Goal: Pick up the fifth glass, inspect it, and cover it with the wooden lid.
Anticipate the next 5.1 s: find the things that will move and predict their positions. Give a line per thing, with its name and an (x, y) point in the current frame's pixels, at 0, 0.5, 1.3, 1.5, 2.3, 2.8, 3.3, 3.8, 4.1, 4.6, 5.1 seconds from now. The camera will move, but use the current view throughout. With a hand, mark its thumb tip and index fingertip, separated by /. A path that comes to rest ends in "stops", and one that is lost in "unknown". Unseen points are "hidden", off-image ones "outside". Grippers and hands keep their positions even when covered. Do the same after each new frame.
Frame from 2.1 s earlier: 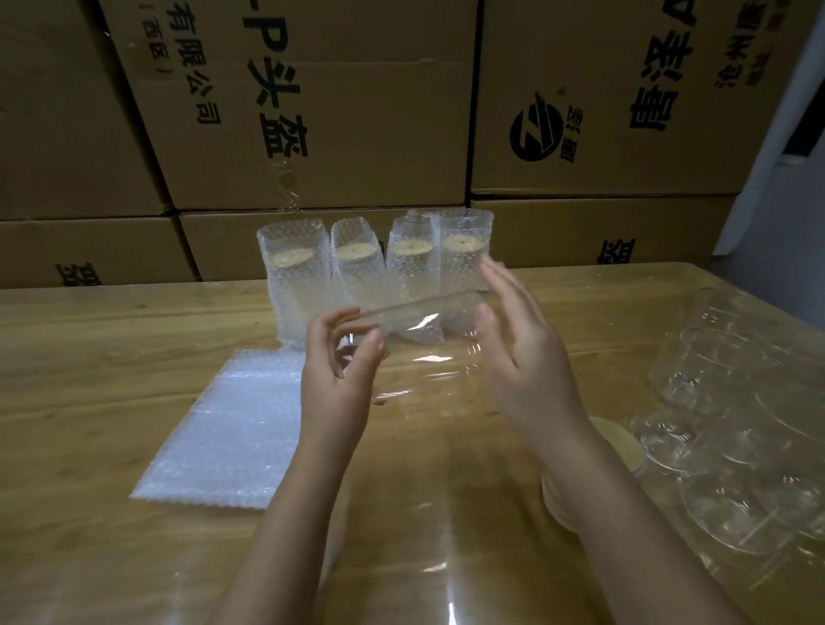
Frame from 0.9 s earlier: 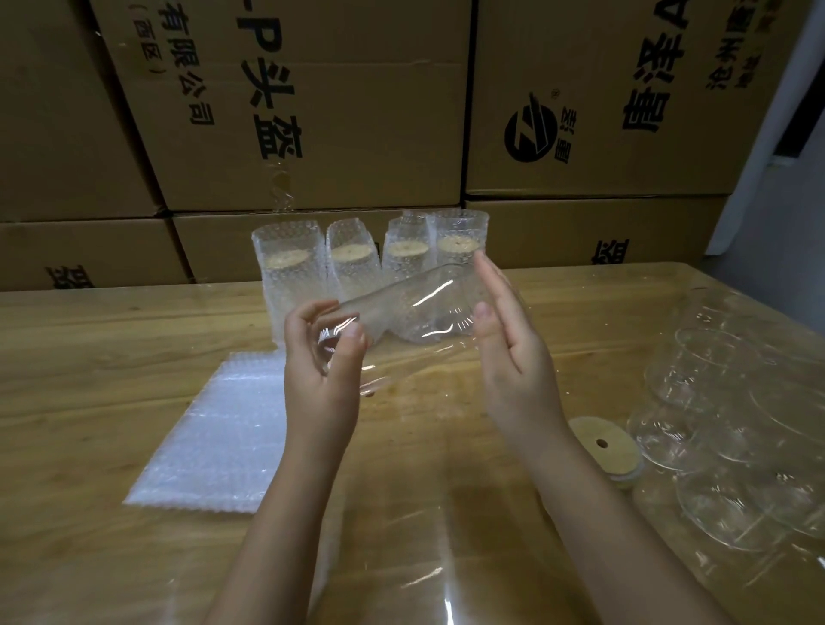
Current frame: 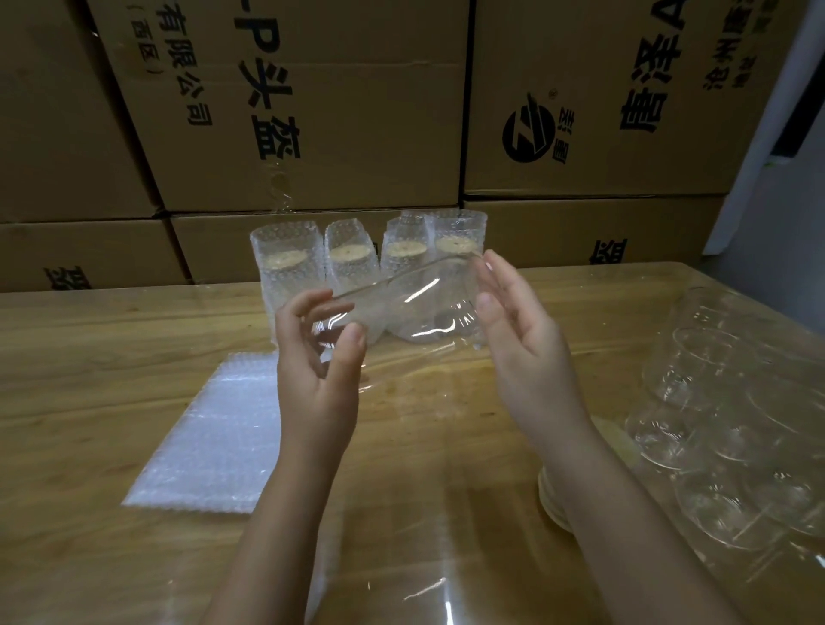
clear drinking glass: (401, 318) (420, 339) (416, 344) (426, 348) (432, 337) (359, 311) (465, 338) (400, 327) (435, 330) (455, 413) (447, 382)
left hand: (355, 321)/(333, 284) (357, 333)/(357, 285) (339, 305)/(363, 303) (359, 310)/(380, 299) (427, 312)/(370, 235) (305, 273)/(340, 247) (488, 343)/(403, 238) (446, 315)/(343, 239) (457, 337)/(383, 230) (489, 404)/(473, 333) (476, 360)/(459, 301)
right hand: (472, 296)/(478, 249) (484, 309)/(470, 273) (427, 372)/(435, 284) (461, 314)/(463, 258) (486, 295)/(505, 214) (377, 372)/(357, 316) (520, 262)/(486, 212) (445, 303)/(448, 231) (467, 298)/(407, 293) (538, 266)/(448, 260) (513, 286)/(480, 242)

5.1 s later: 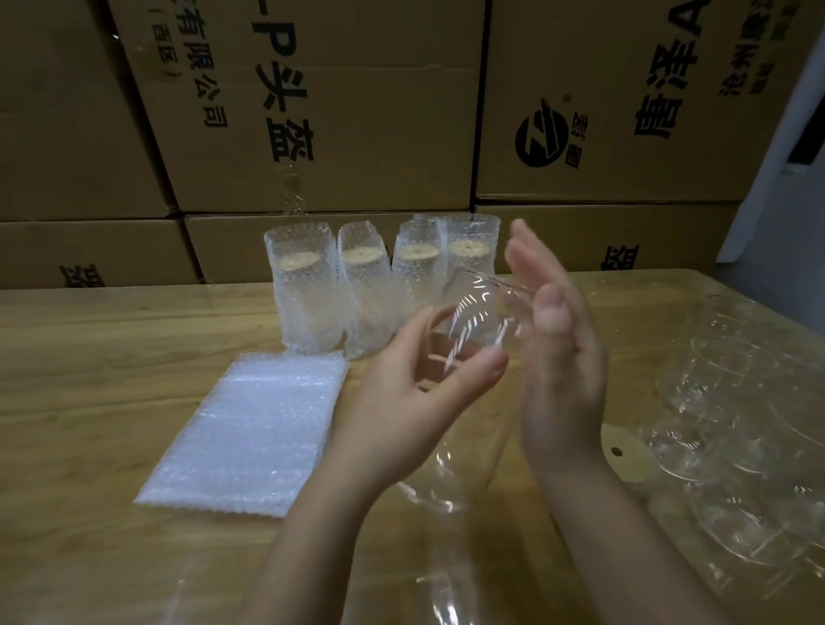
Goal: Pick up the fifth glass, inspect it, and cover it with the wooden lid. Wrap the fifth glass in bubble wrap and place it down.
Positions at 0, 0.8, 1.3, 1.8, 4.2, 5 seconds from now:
clear drinking glass: (467, 387) (434, 351) (464, 404) (461, 411) hidden (455, 416)
round wooden lid: (621, 452) (610, 446) (607, 444) (517, 319) hidden (457, 354)
bubble wrap pouch: (253, 433) (253, 433) (253, 433) (253, 433) (412, 386) (454, 288)
left hand: (499, 365)/(478, 305) (458, 363)/(379, 275) (486, 415)/(415, 346) (483, 425)/(426, 360) (276, 271)/(306, 247) (304, 299)/(298, 288)
right hand: (535, 291)/(502, 246) (460, 336)/(440, 378) (568, 489)/(566, 419) (480, 342)/(515, 300) (435, 386)/(418, 363) (575, 279)/(574, 277)

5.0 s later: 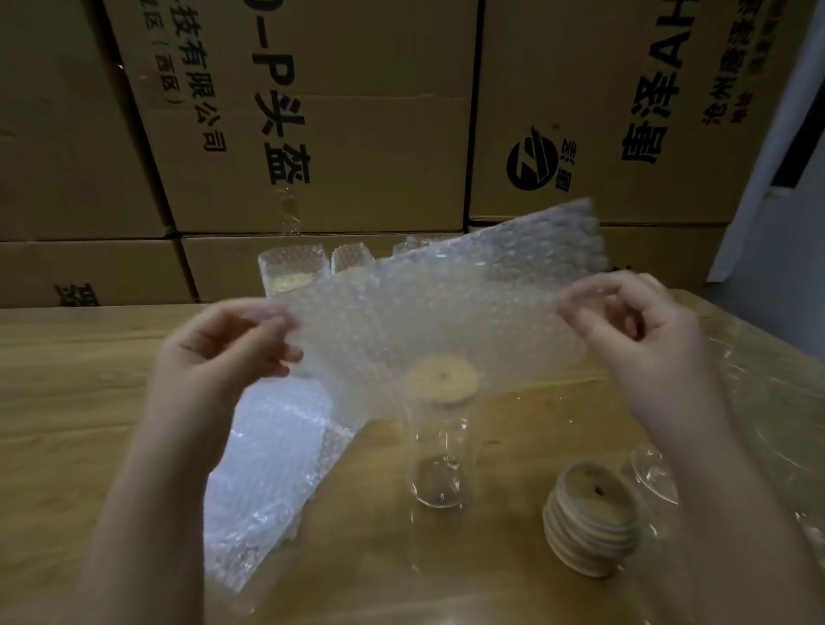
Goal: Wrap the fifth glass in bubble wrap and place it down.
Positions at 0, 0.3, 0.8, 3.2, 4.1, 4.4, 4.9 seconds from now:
clear drinking glass: (441, 438) (441, 438) (441, 438) (441, 438) (527, 299) (491, 311) (429, 366)
round wooden lid: (442, 378) (442, 378) (442, 378) hidden (608, 279) (609, 263) (478, 329)
bubble wrap pouch: (438, 316) (436, 306) (439, 389) (442, 399) (372, 424) (376, 427) (381, 445)
left hand: (291, 325)/(286, 314) (198, 300)/(237, 283) (326, 342)/(329, 369) (479, 311)/(477, 319) (356, 335)/(362, 340) (364, 335)/(364, 342) (392, 337)/(392, 345)
right hand: (559, 305)/(557, 303) (620, 274)/(582, 271) (492, 336)/(508, 275) (433, 356)/(401, 345) (539, 291)/(619, 273) (588, 266)/(601, 246) (428, 366)/(478, 314)

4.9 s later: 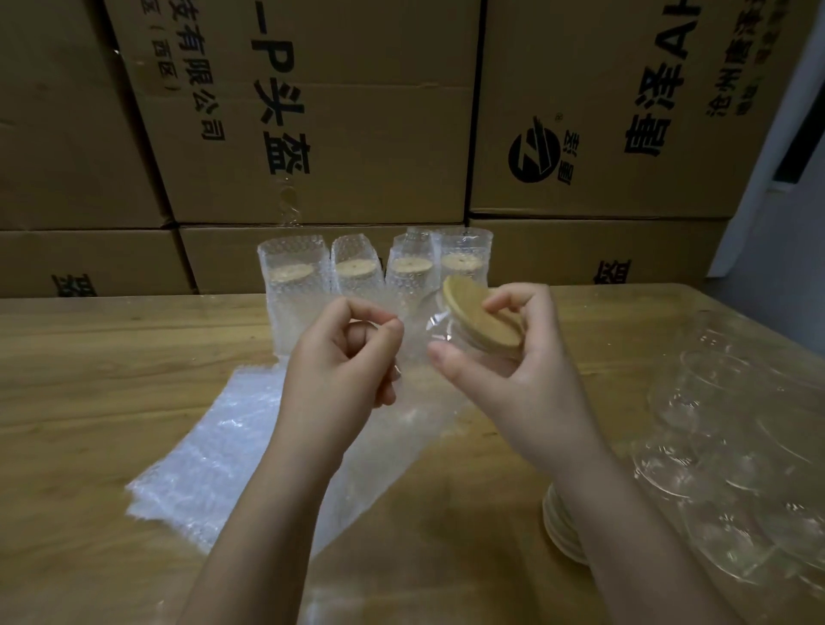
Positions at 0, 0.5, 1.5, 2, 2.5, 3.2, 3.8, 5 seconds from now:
clear drinking glass: (432, 354) (473, 356) (437, 441) (439, 447) (446, 452) (447, 454) (434, 447) (547, 298)
round wooden lid: (482, 316) (520, 300) (438, 378) (443, 386) (451, 394) (449, 393) (435, 385) (557, 252)
bubble wrap pouch: (384, 432) (453, 387) (436, 436) (438, 438) (443, 439) (448, 438) (434, 431) (539, 285)
left hand: (394, 326)/(394, 333) (503, 417)/(431, 293) (445, 416)/(455, 360) (450, 422)/(436, 397) (367, 398)/(434, 386) (374, 371)/(376, 375) (360, 355)/(367, 356) (395, 418)/(396, 427)
right hand: (431, 354)/(481, 302) (459, 319)/(520, 298) (532, 357)/(470, 339) (498, 361)/(492, 360) (510, 372)/(489, 379) (524, 353)/(510, 365) (503, 359)/(488, 337) (527, 274)/(577, 261)

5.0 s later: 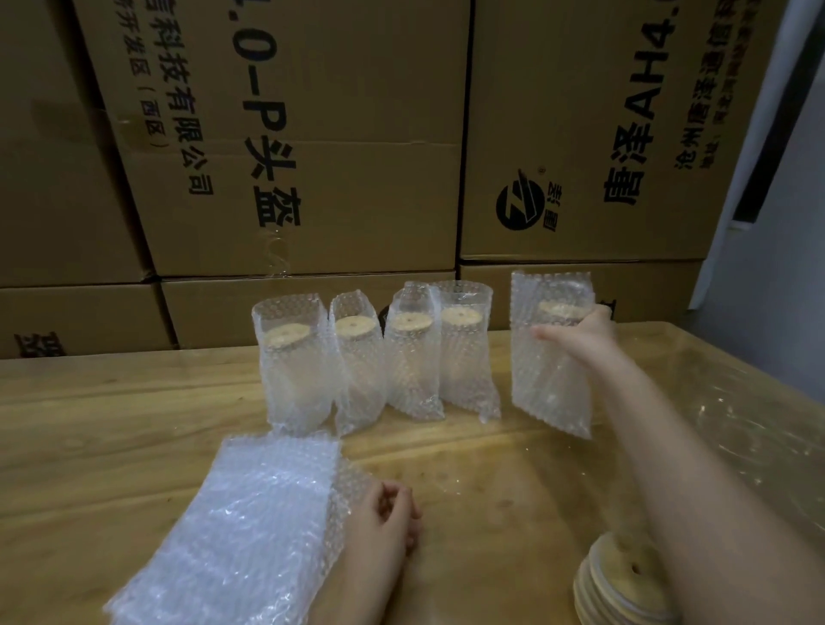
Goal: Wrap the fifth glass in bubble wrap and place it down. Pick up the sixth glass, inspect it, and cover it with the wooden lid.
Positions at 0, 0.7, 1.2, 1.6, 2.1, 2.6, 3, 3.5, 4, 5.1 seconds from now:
clear drinking glass: (557, 361) (503, 351) (530, 361) stops
round wooden lid: (563, 313) (503, 311) (511, 313) stops
bubble wrap pouch: (553, 353) (502, 342) (534, 353) stops
clear drinking glass: (725, 500) (725, 500) (725, 500) (725, 500) (730, 509) (471, 423) (438, 414) (436, 425) (435, 416) (420, 404)
left hand: (403, 491)/(406, 504) (404, 488)/(410, 499) (401, 491)/(408, 504) (406, 523)/(410, 545) (405, 569)/(409, 593) (381, 430)/(411, 429) (370, 409)/(399, 422) (396, 419)/(365, 396) (358, 414)/(364, 391) (354, 415)/(333, 382)
right hand: (529, 330)/(576, 314) (485, 328)/(519, 304) (521, 320)/(541, 304) (534, 420)/(526, 413) (731, 464)/(708, 460) (540, 416)/(544, 410) (493, 433)/(483, 403) (495, 411)/(502, 356) (546, 414)/(504, 347) (531, 410)/(491, 355)

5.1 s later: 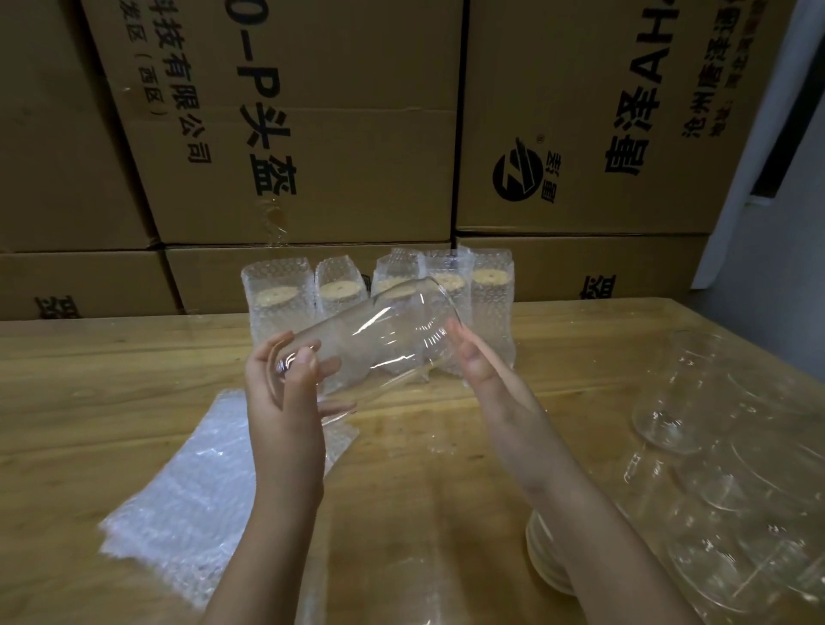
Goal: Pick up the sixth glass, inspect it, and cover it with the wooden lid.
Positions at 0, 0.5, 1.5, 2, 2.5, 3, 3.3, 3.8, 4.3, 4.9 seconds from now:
clear drinking glass: (371, 345) (404, 391) (391, 410) (439, 398) (447, 395) (397, 369) (377, 375) (425, 402) (474, 419) (444, 386)
left hand: (307, 351)/(295, 326) (372, 387)/(357, 334) (337, 364)/(362, 362) (410, 413)/(411, 351) (495, 441)/(393, 306) (397, 352)/(346, 295) (394, 356)/(344, 302) (408, 368)/(396, 327) (427, 365)/(455, 332) (477, 420)/(403, 318)
right hand: (467, 348)/(448, 305) (477, 334)/(454, 326) (416, 445)/(411, 346) (472, 361)/(473, 287) (504, 333)/(507, 265) (396, 393)/(437, 307) (400, 405)/(407, 339) (463, 359)/(426, 324) (524, 319)/(503, 282) (444, 361)/(393, 378)

